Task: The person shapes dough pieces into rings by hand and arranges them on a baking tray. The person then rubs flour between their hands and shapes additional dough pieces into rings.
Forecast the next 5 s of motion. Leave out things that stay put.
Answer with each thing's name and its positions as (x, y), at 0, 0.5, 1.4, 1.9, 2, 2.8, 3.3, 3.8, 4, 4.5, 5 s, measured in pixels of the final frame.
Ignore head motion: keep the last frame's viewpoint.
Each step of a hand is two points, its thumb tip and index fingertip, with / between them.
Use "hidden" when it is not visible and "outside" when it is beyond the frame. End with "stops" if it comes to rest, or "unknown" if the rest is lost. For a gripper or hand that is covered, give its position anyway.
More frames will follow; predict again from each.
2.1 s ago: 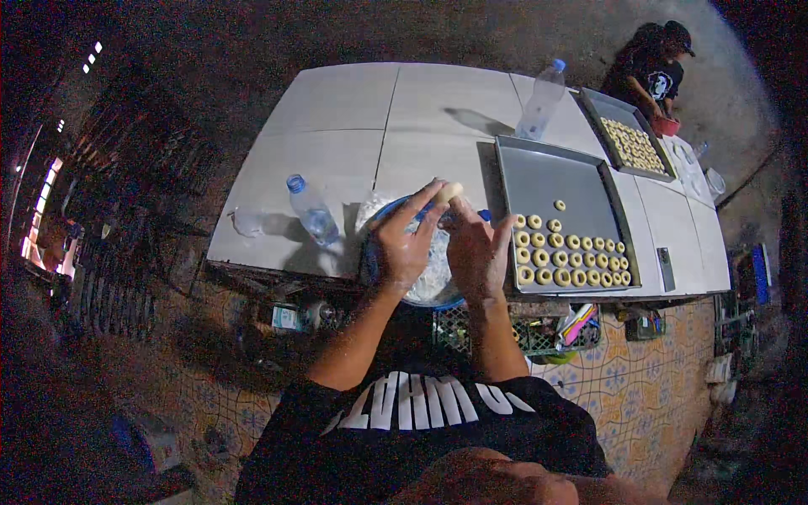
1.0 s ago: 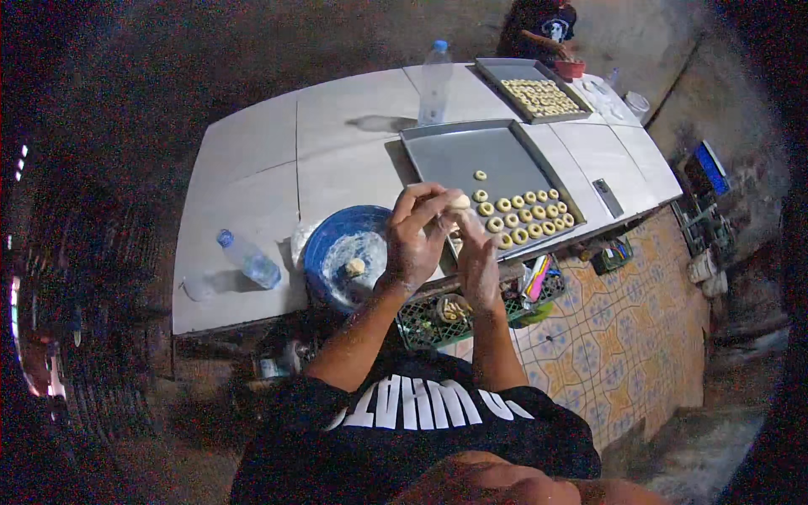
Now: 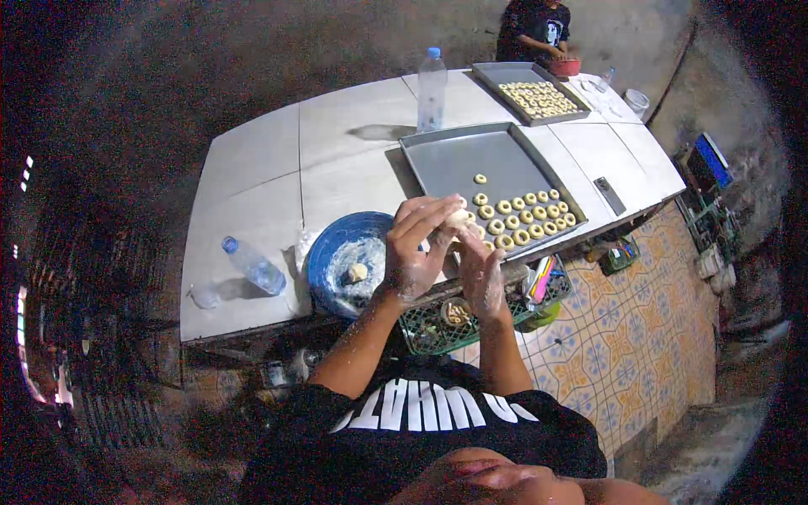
pale dough ring: (456, 217) (473, 224) (351, 238) (317, 254) (306, 258) (241, 311) (242, 303) (259, 289) (260, 291) hidden hidden
left hand: (453, 226)/(458, 202) (466, 239)/(479, 210) (346, 255)/(335, 231) (314, 273)/(300, 255) (308, 279)/(290, 263) (243, 335)/(232, 325) (247, 325)/(238, 321) (261, 308)/(252, 304) (253, 312)/(247, 296) (292, 264)/(301, 265) (403, 222)/(404, 226)
right hand: (502, 252)/(446, 224) (546, 250)/(462, 228) (420, 218)/(353, 240) (377, 226)/(317, 255) (362, 229)/(302, 261) (279, 276)/(238, 314) (274, 288)/(236, 304) (294, 269)/(251, 288) (291, 284)/(260, 293) (310, 305)/(295, 283) (439, 227)/(397, 226)

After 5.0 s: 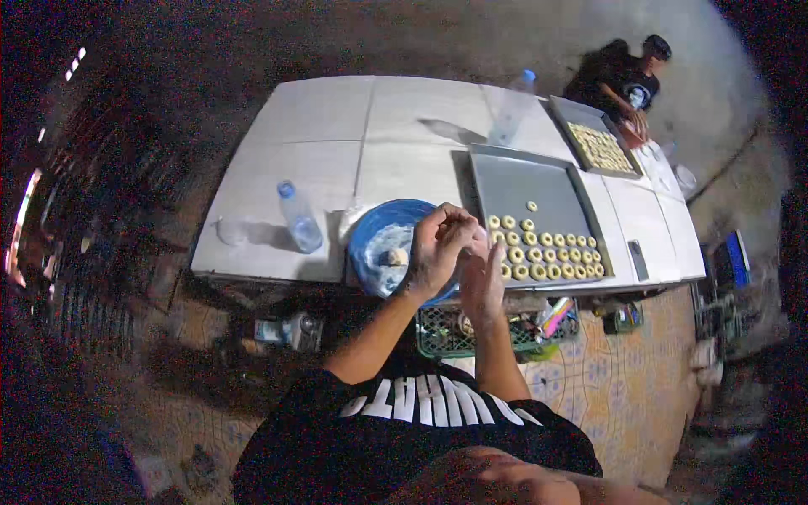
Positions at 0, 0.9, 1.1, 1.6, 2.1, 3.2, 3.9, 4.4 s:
pale dough ring: hidden hidden hidden (467, 231) (447, 225) (380, 236) (379, 239) (358, 238)
left hand: (473, 222)/(471, 227) (503, 232)/(508, 241) (506, 230)/(508, 238) (464, 222)/(474, 224) (439, 218)/(446, 212) (352, 198)/(391, 184) (340, 207)/(364, 204) (325, 216)/(348, 205)
right hand: (500, 239)/(458, 224) (486, 268)/(490, 249) (523, 255)/(489, 240) (483, 249)/(470, 233) (455, 238)/(447, 232) (401, 259)/(406, 232) (384, 244)/(381, 237) (374, 250)/(376, 228)

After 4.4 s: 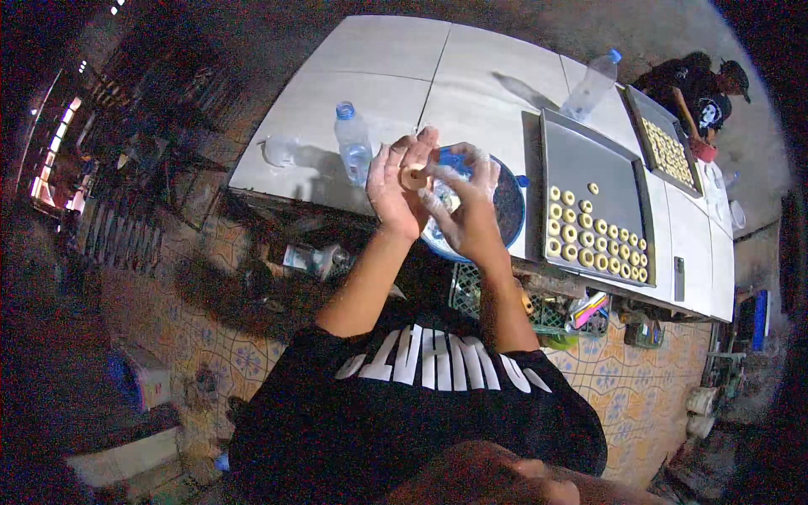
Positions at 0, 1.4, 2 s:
pale dough ring: (414, 177) (417, 194) (424, 187)
left hand: (381, 148)/(409, 140) (398, 146)/(433, 145) (403, 144)/(440, 148)
right hand: (429, 192)/(435, 169) (414, 214)/(424, 184) (420, 210)/(432, 185)

